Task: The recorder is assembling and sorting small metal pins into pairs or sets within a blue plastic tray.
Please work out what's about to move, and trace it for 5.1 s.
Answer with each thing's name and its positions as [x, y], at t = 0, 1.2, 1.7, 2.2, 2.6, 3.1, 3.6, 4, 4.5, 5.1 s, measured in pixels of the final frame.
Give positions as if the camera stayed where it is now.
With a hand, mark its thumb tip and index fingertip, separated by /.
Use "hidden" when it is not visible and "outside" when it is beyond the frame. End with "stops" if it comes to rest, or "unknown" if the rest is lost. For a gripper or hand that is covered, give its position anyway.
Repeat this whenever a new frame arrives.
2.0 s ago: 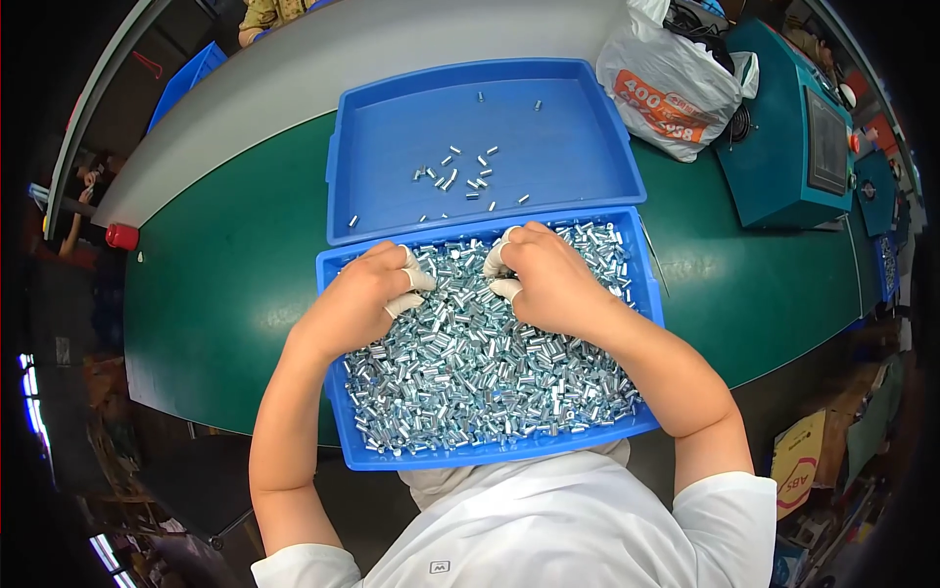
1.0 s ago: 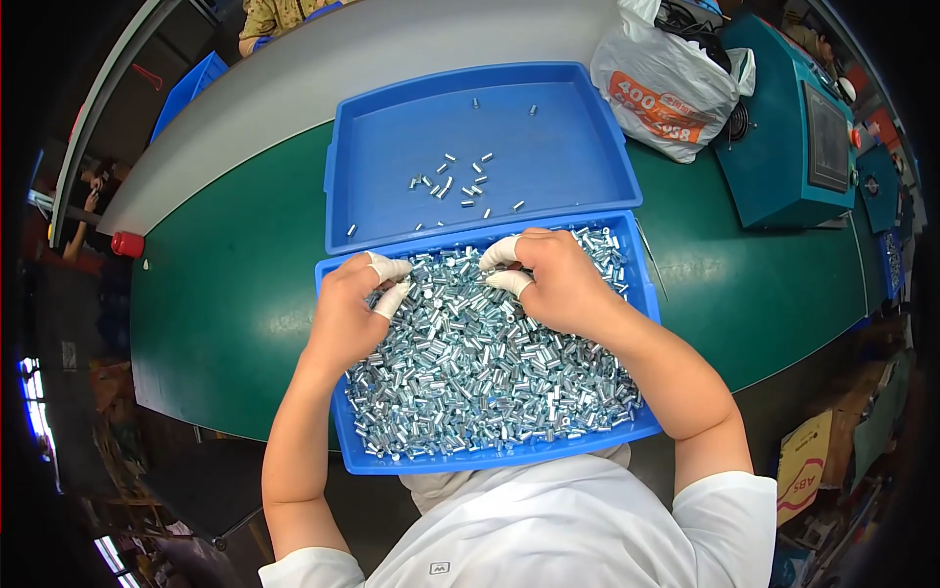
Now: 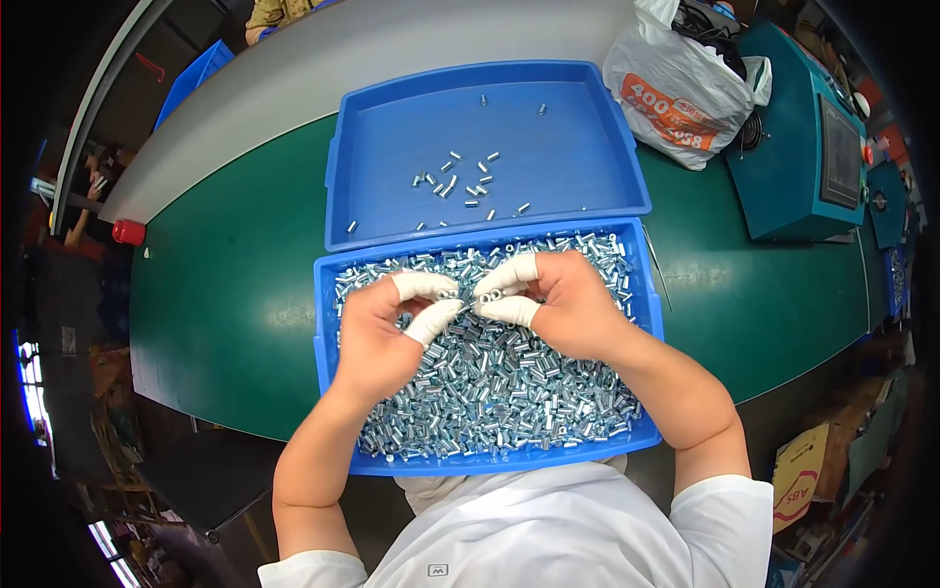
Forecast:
first bunch of silver metal pins: [470, 297] [503, 388] [507, 393] [506, 394] [504, 396] [496, 393] [497, 380] [494, 364] [488, 334] [472, 199]
left hand: [452, 309]/[450, 289] [488, 404]/[485, 369] [492, 404]/[490, 370] [495, 408]/[490, 375] [489, 405]/[484, 377] [486, 402]/[483, 373] [484, 392]/[480, 364] [483, 386]/[478, 359] [478, 355]/[475, 330] [461, 227]/[457, 198]
right hand: [486, 310]/[477, 294] [510, 400]/[507, 377] [513, 405]/[510, 382] [511, 400]/[506, 380] [512, 405]/[508, 383] [508, 403]/[504, 378] [504, 391]/[498, 368] [499, 379]/[490, 355] [494, 345]/[481, 325] [487, 215]/[481, 184]

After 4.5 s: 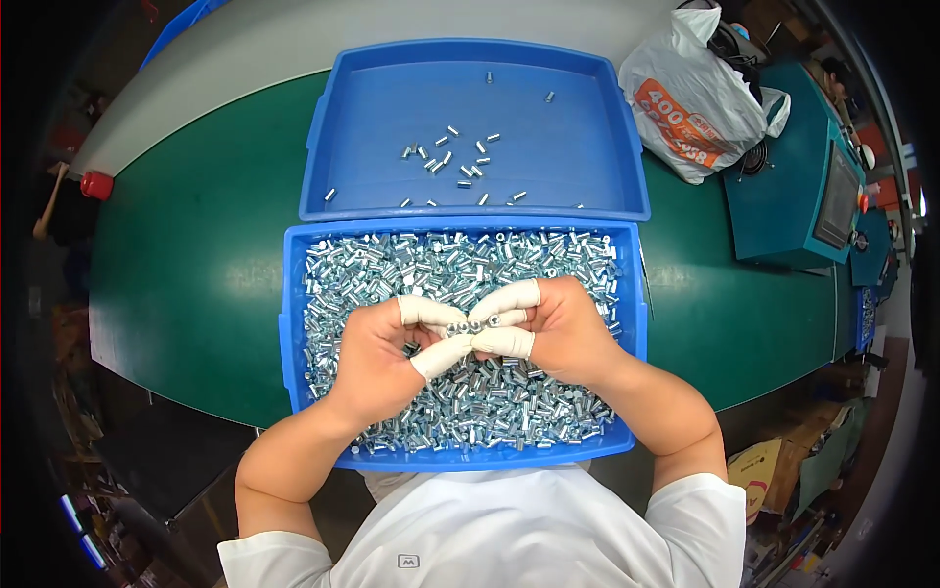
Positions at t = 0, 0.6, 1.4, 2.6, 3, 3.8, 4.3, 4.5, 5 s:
first bunch of silver metal pins: [473, 326] [468, 179] hidden hidden hidden hidden hidden hidden hidden
left hand: [460, 348]/[459, 321] [452, 207]/[450, 176] [401, 308]/[413, 274] [400, 297]/[427, 277] [388, 303]/[425, 283] [392, 292]/[405, 277] [393, 287]/[408, 269] [392, 292]/[410, 276] [373, 309]/[397, 297]
right hand: [479, 339]/[467, 317] [482, 198]/[477, 164] [482, 304]/[469, 284] [471, 310]/[470, 290] [482, 282]/[473, 268] [505, 309]/[475, 303] [508, 311]/[479, 307] [505, 310]/[480, 305] [495, 307]/[486, 305]

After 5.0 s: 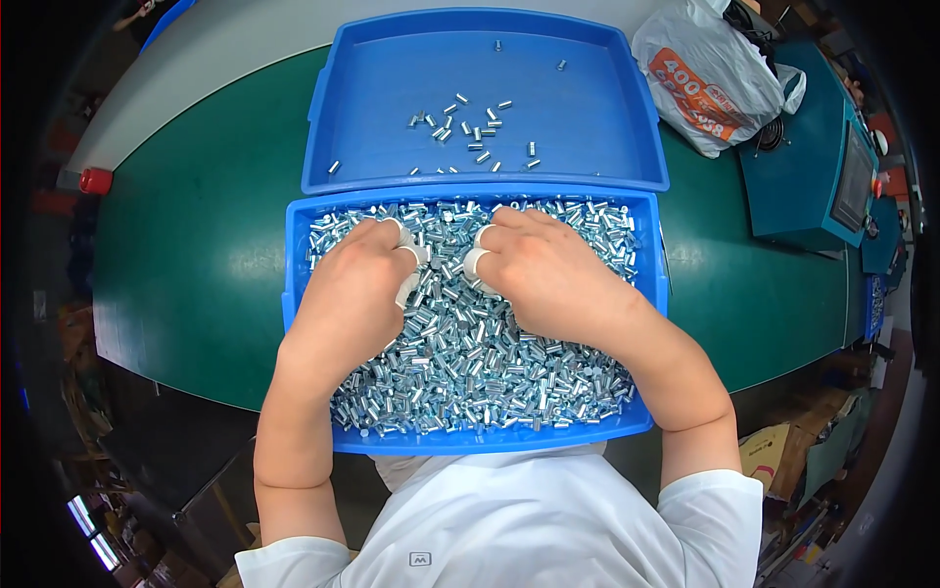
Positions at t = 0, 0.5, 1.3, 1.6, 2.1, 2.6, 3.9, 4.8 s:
left hand: [381, 284]/[406, 270] [377, 274]/[391, 271] [383, 283]/[408, 267] [376, 280]/[407, 260] [386, 279]/[406, 267] [384, 273]/[406, 265] [393, 271]/[401, 260] [465, 288]/[467, 255]
right hand: [509, 279]/[500, 278] [503, 268]/[481, 252] [492, 260]/[474, 242] [493, 258]/[476, 229] [487, 270]/[477, 252] [489, 266]/[486, 248] [484, 262]/[488, 243] [487, 280]/[477, 254]

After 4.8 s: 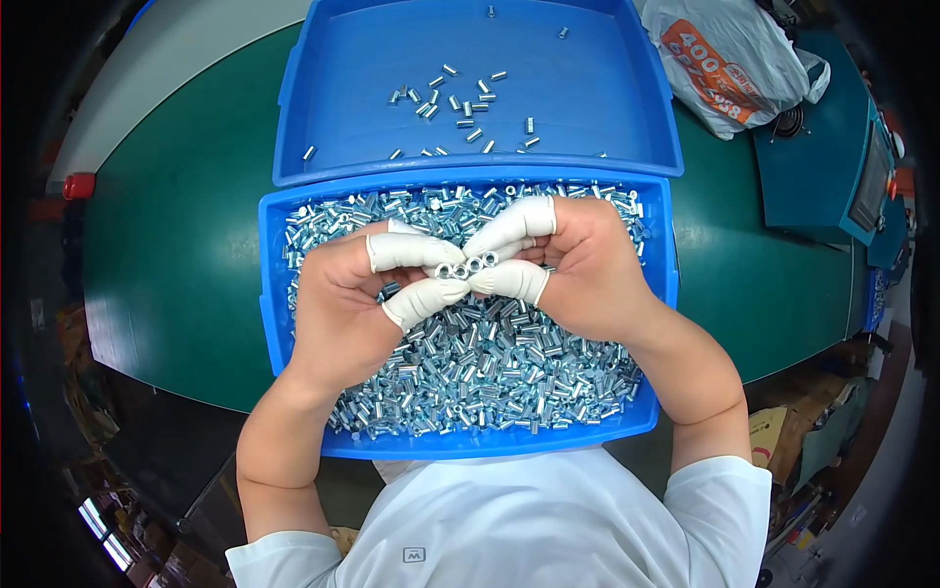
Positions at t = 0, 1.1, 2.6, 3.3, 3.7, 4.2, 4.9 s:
second bunch of silver metal pins: [467, 266] [510, 359] [513, 381] [511, 389] [509, 382] stops
left hand: [454, 292]/[455, 254] [490, 375]/[488, 348] [497, 398]/[491, 371] [500, 412]/[488, 375] [498, 411]/[488, 370] stops
right hand: [479, 280]/[466, 252] [516, 365]/[515, 341] unknown

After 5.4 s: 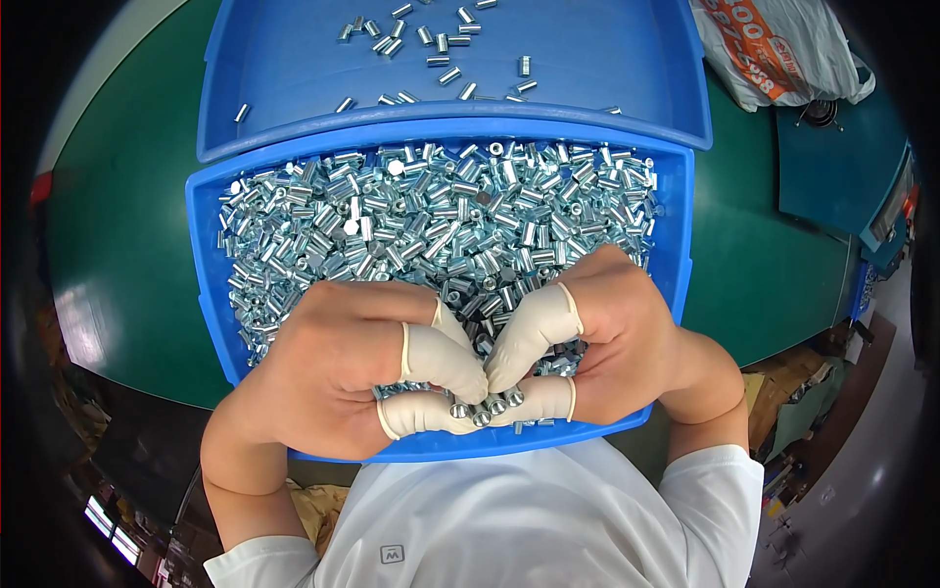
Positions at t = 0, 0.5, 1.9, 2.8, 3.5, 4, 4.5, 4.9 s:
second bunch of silver metal pins: [488, 407] [493, 406] [489, 414] [491, 423] [486, 422] [493, 426] [487, 287] [528, 92]
left hand: [475, 434]/[466, 390] [477, 431]/[473, 391] [477, 432]/[474, 398] [486, 461]/[464, 405] [479, 438]/[471, 398] [487, 459]/[469, 406] [469, 311]/[468, 266] [397, 122]/[387, 61]
right hand: [495, 411]/[503, 386] [498, 418]/[508, 385] [496, 421]/[506, 389] [499, 434]/[505, 396] [495, 433]/[502, 401] [500, 435]/[508, 400] [485, 321]/[501, 275] [526, 109]/[537, 96]

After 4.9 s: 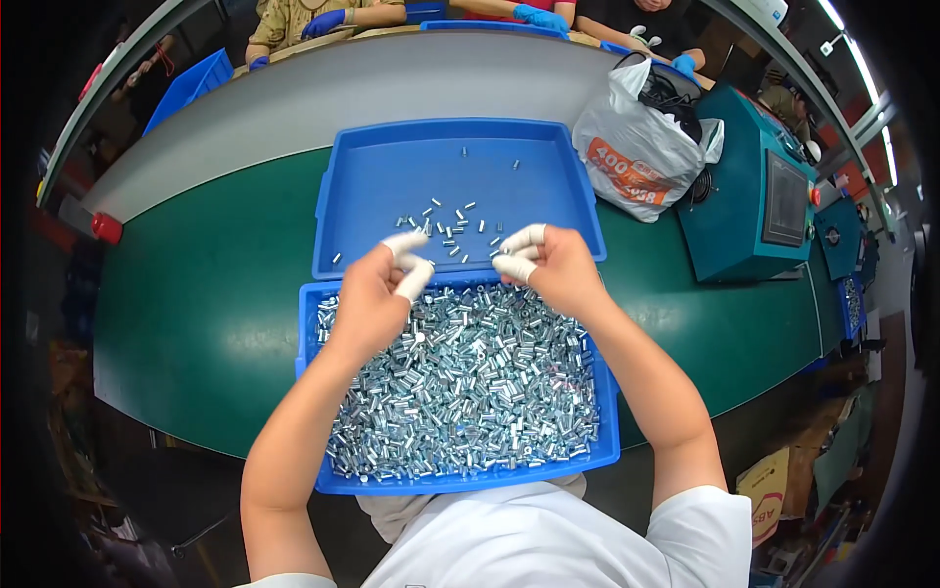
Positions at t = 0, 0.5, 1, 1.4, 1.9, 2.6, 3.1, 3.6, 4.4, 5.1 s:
single hollow silver pin: hidden hidden [472, 346] [485, 356] [477, 345] [475, 344] [456, 329] [433, 324] [433, 340] [451, 350]
thin metal probe tool: hidden [608, 299] [608, 299] [626, 294] [648, 287] [631, 299] [601, 264] [501, 244] [505, 289] [504, 294]
left hand: [432, 270]/[426, 238] [487, 374]/[500, 356] [461, 356]/[468, 337] [471, 362]/[481, 347] [468, 353]/[476, 338] [462, 351]/[472, 337] [447, 341]/[453, 320] [431, 332]/[432, 314] [434, 349]/[428, 329] [443, 355]/[441, 340]
right hand: [496, 262]/[502, 255] [490, 373]/[481, 360] [617, 295]/[621, 289] [619, 305]/[625, 299] [658, 290]/[652, 274] [634, 300]/[637, 303] [594, 283]/[587, 275] [519, 294]/[505, 288] [505, 327]/[499, 324] [492, 333]/[477, 333]

